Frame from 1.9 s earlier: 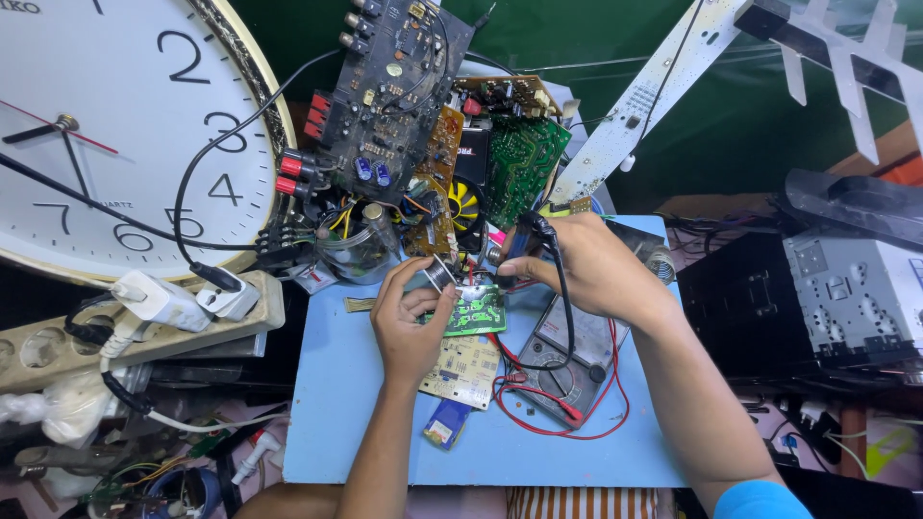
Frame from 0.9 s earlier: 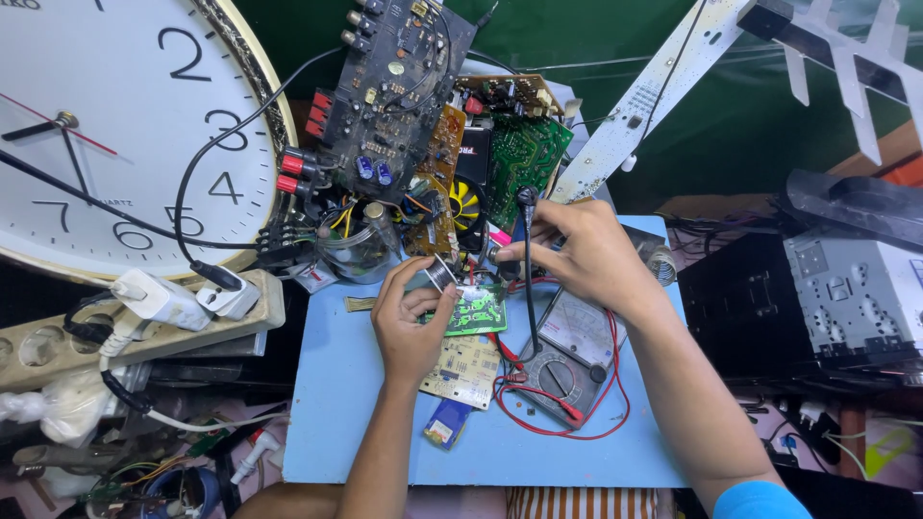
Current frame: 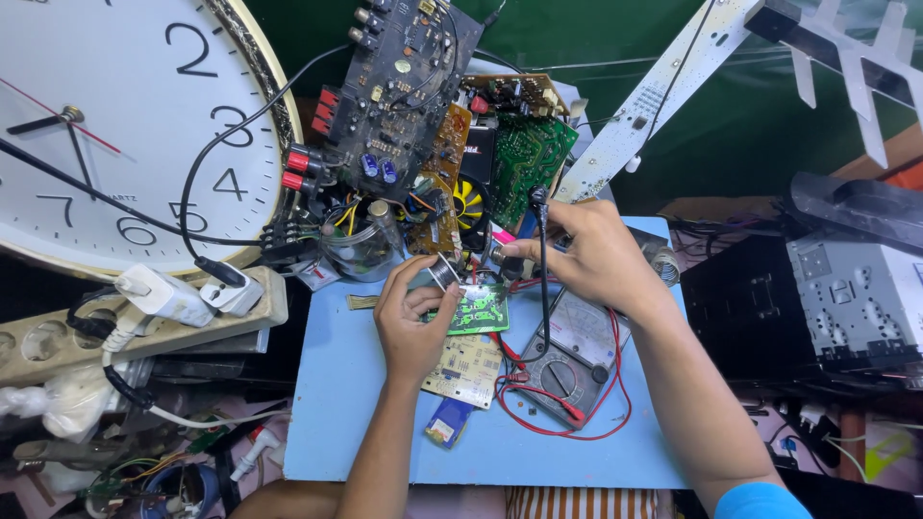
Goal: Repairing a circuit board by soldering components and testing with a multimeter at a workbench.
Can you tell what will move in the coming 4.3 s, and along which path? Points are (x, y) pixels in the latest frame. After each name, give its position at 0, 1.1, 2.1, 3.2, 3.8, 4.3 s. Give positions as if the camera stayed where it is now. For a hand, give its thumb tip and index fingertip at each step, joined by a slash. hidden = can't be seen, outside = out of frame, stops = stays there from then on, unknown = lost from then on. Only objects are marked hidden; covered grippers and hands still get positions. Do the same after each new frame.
blue-handled soldering iron: (524, 235) (523, 239) (528, 245) (580, 264) (588, 273) (585, 281)
right hand: (516, 246)/(531, 240) (506, 252)/(513, 242) (507, 260)/(517, 249) (569, 259)/(571, 258) (580, 265)/(582, 261) (572, 276)/(576, 274)

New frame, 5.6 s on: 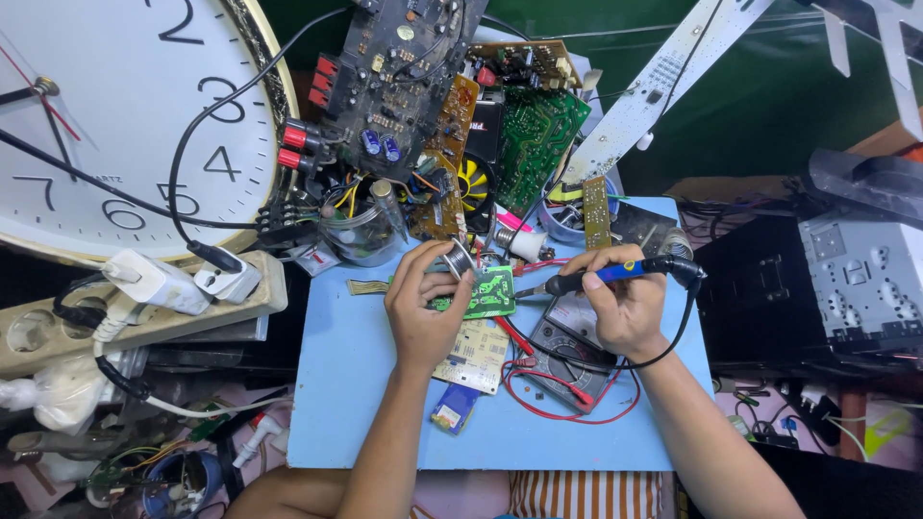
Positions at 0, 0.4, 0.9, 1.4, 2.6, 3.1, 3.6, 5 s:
blue-handled soldering iron: (600, 274) (601, 274) (599, 274) (597, 276) (576, 292) (596, 278) (592, 278) (572, 309)
right hand: (587, 269)/(590, 272) (592, 269)/(595, 271) (591, 269)/(594, 270) (586, 272)/(588, 276) (550, 286)/(554, 291) (580, 272)/(579, 277) (576, 273)/(576, 277) (538, 306)/(553, 301)

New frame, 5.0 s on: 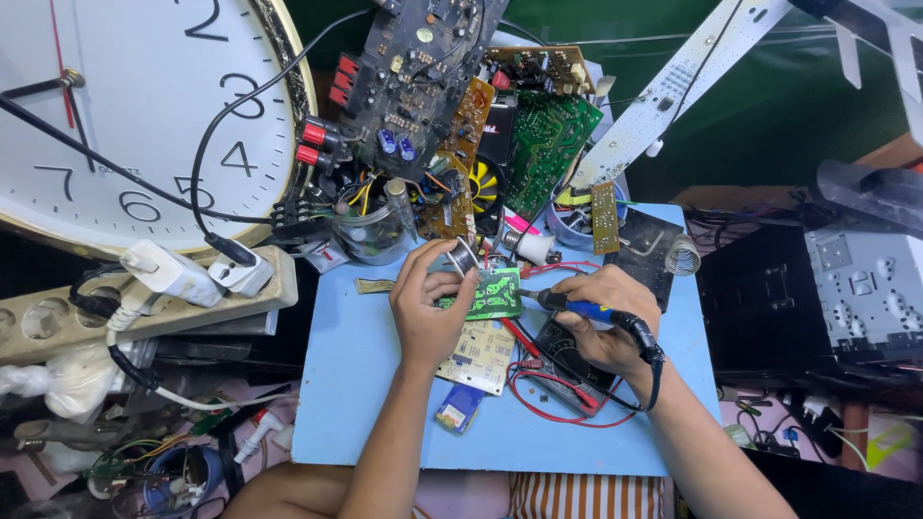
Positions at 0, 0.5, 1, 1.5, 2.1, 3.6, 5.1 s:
blue-handled soldering iron: (583, 308) (581, 309) (581, 307) (581, 307) (580, 306) (583, 301) (604, 269)
right hand: (549, 304)/(563, 300) (550, 311)/(561, 304) (551, 307)/(563, 300) (552, 309)/(563, 298) (552, 306)/(563, 299) (557, 301)/(566, 295) (590, 267)/(600, 269)

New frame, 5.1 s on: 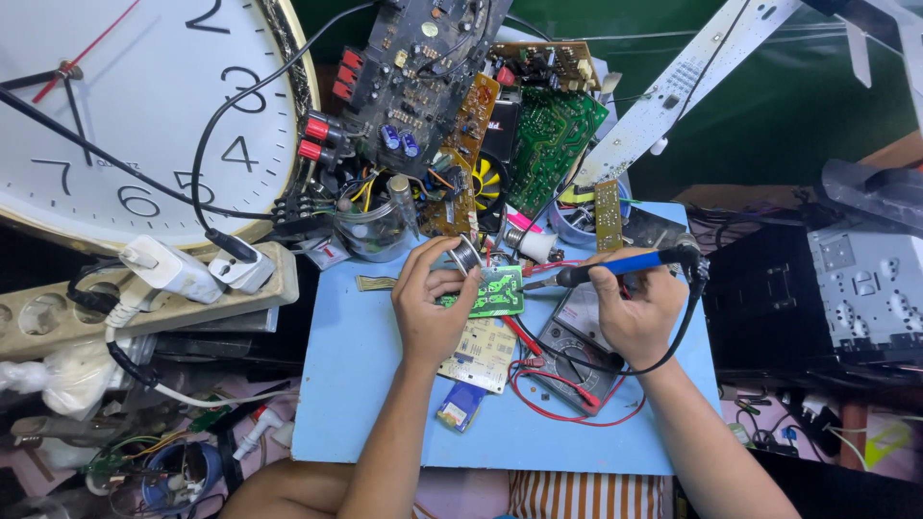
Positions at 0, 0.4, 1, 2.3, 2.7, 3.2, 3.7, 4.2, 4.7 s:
blue-handled soldering iron: (609, 267) (608, 259) (608, 260) (629, 252) (649, 269) (664, 350) (688, 324) (700, 266) (703, 257)
small solder wire spool: (464, 255) (464, 255) (465, 255) (466, 262) (465, 279) stops
left hand: (472, 271)/(456, 243) (471, 271)/(456, 243) (471, 270)/(456, 243) (472, 274)/(459, 245) (488, 282)/(472, 257) (669, 345)/(677, 343) (691, 330)/(701, 320) (699, 262)/(705, 263) (716, 253)/(716, 252)
right hand: (595, 265)/(605, 267) (603, 248)/(607, 253) (601, 252)/(602, 253) (624, 248)/(624, 246) (624, 265)/(646, 258) (626, 319)/(651, 276) (641, 304)/(680, 251) (661, 263)/(689, 199) (659, 259)/(700, 189)

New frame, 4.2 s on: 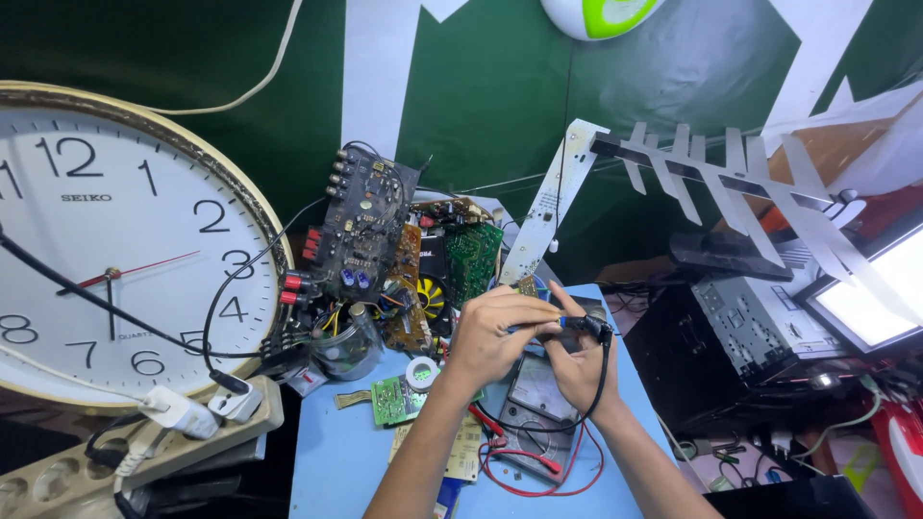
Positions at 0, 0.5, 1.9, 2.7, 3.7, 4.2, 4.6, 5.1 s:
blue-handled soldering iron: (568, 321) (564, 314) (585, 338) (617, 349) (590, 341) (586, 338) (588, 332) (592, 326)
left hand: (560, 318)/(563, 318) (561, 310)/(561, 309) (573, 330)/(575, 330) (564, 423)/(570, 415) (492, 340)/(503, 335) (475, 305)/(491, 310) (449, 273)/(450, 265) (453, 295)/(449, 304)
right hand: (550, 326)/(553, 278) (548, 323)/(554, 271) (568, 332)/(570, 304) (600, 340)/(620, 321) (571, 330)/(574, 320) (566, 324)/(576, 322) (567, 322)/(587, 325) (576, 317)/(595, 323)

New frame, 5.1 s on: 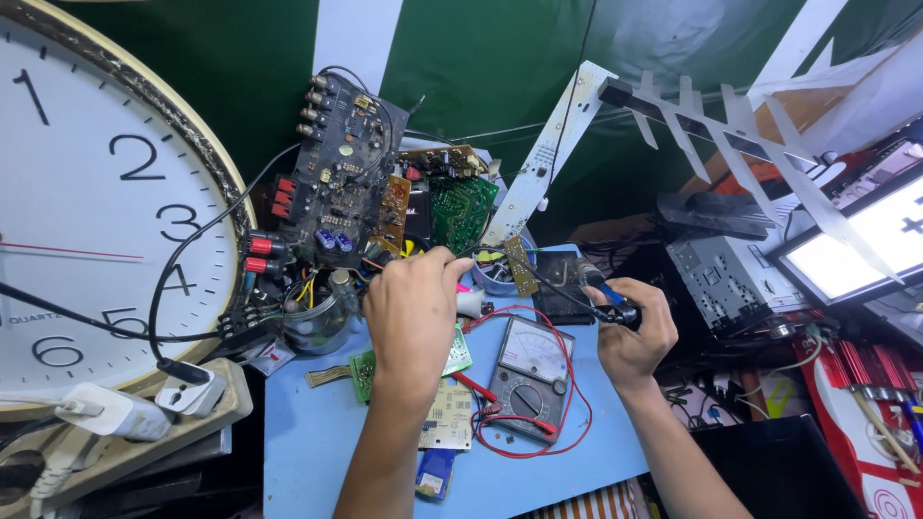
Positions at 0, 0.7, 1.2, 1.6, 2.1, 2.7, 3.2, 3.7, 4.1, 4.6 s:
black power plug: (183, 371) (183, 371) (183, 371) (183, 371) (183, 371) (183, 371) (183, 371) (183, 371) (174, 369) (165, 363)
left hand: (466, 262)/(457, 273) (535, 261)/(562, 262) (548, 259)/(566, 253) (554, 269)/(576, 270) (514, 243)/(547, 217) (518, 273)/(524, 239) (519, 291)/(523, 252) (511, 304)/(518, 295) (511, 311)/(514, 295) (502, 299)/(508, 286)
right hand: (590, 283)/(611, 289) (585, 284)/(602, 278) (590, 292)/(610, 277) (598, 324)/(621, 256) (550, 182)/(539, 171) (492, 137)/(498, 135) (517, 131)/(497, 126) (241, 431)/(240, 385) (160, 392)/(163, 360) (165, 387)/(181, 374)

